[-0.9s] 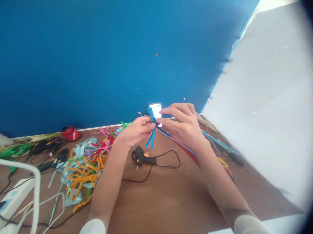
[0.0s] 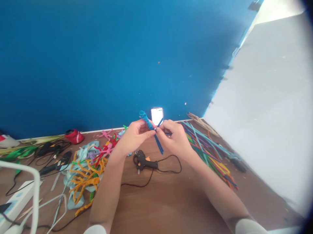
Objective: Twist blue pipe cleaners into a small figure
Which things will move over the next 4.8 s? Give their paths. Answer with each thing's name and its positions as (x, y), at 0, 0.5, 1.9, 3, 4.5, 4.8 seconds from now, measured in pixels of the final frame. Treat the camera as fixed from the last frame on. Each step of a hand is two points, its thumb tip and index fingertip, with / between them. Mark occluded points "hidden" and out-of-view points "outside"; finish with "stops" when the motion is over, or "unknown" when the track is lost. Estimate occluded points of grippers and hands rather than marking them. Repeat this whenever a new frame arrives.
left hand: (158, 132)/(156, 127) (157, 133)/(157, 127) (155, 128)/(154, 122) (154, 124)/(150, 119) (155, 124)/(152, 120) (157, 126)/(153, 122)
right hand: (158, 128)/(162, 136) (160, 135)/(160, 139) (159, 132)/(155, 130) (160, 129)/(157, 128) (160, 124)/(164, 133) (161, 125)/(163, 134)

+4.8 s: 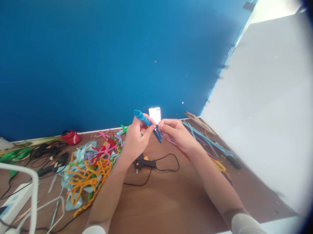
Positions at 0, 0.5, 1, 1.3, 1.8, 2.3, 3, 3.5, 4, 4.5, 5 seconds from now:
right hand: (158, 125)/(161, 134) (156, 126)/(162, 134) (162, 125)/(160, 118) (163, 127)/(159, 129) (157, 127)/(159, 134) (156, 128)/(157, 134) (155, 126)/(158, 134) (160, 128)/(156, 127) (157, 122)/(160, 130) (162, 126)/(156, 126) (156, 125)/(160, 131)

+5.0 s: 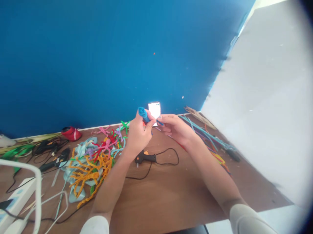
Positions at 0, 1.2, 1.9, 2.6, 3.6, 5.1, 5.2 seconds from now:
left hand: (153, 120)/(151, 119) (152, 118)/(149, 118) (153, 119)/(150, 120) (156, 120)/(149, 118) (155, 119)/(148, 116) stops
right hand: (156, 119)/(160, 125) (159, 120)/(160, 122) (156, 120)/(164, 129) (166, 119)/(156, 118) (156, 120)/(161, 128) (163, 119)/(159, 118) (162, 121)/(159, 121)

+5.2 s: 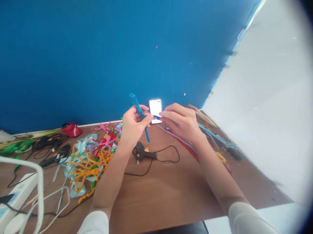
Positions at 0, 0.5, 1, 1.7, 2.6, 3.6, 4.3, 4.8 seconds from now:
left hand: (155, 115)/(147, 111) (158, 121)/(152, 114) (155, 117)/(149, 111) (154, 115)/(147, 110) (151, 113)/(144, 108) (153, 115)/(149, 111) stops
right hand: (163, 118)/(159, 118) (160, 121)/(160, 125) (159, 121)/(156, 120) (163, 115)/(160, 113) (167, 113)/(165, 114) (160, 114)/(162, 119) (157, 118)/(159, 121) (160, 118)/(162, 120)

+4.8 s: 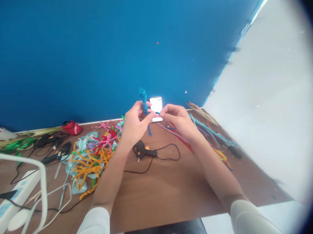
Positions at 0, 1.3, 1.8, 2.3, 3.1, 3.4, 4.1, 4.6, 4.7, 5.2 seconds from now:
blue pipe cleaner figure: (146, 111) (147, 111) (150, 110) (152, 113) (148, 109) (150, 111) (149, 111) (151, 112) stops
left hand: (156, 113)/(151, 107) (152, 107)/(150, 112) (152, 106)/(154, 111) (154, 109)/(156, 112) (155, 108)/(153, 111) (159, 112)/(156, 113) (153, 109)/(152, 108) (158, 112)/(156, 115) (159, 113)/(156, 114) (160, 114)/(156, 113)
right hand: (160, 115)/(163, 117) (155, 119)/(153, 119) (157, 116)/(157, 124) (162, 115)/(165, 108) (159, 112)/(159, 114) (158, 110)/(162, 118) (158, 117)/(154, 115) (160, 115)/(155, 114) (160, 114)/(156, 115) (157, 113)/(159, 119)

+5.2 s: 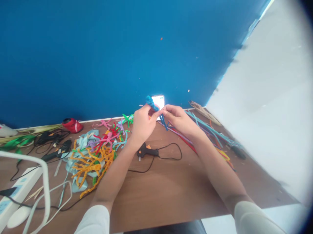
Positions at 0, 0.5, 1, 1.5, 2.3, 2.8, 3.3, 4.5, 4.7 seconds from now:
blue pipe cleaner figure: (156, 109) (152, 110) (155, 110) (152, 109) (157, 110) (150, 107) (154, 109) (154, 109) (151, 108)
left hand: (163, 113)/(160, 111) (160, 109)/(156, 111) (160, 112)/(160, 113) (158, 110)/(155, 110) (158, 110)/(159, 111) (156, 107)/(153, 107) (158, 110)/(158, 110) (156, 109)/(155, 109) (155, 108)/(153, 108)
right hand: (161, 111)/(163, 118) (162, 114)/(159, 115) (160, 112)/(165, 120) (164, 115)/(161, 112) (160, 111)/(164, 119) (166, 110)/(163, 100) (162, 110)/(165, 117) (161, 109)/(165, 116) (166, 110)/(164, 99)

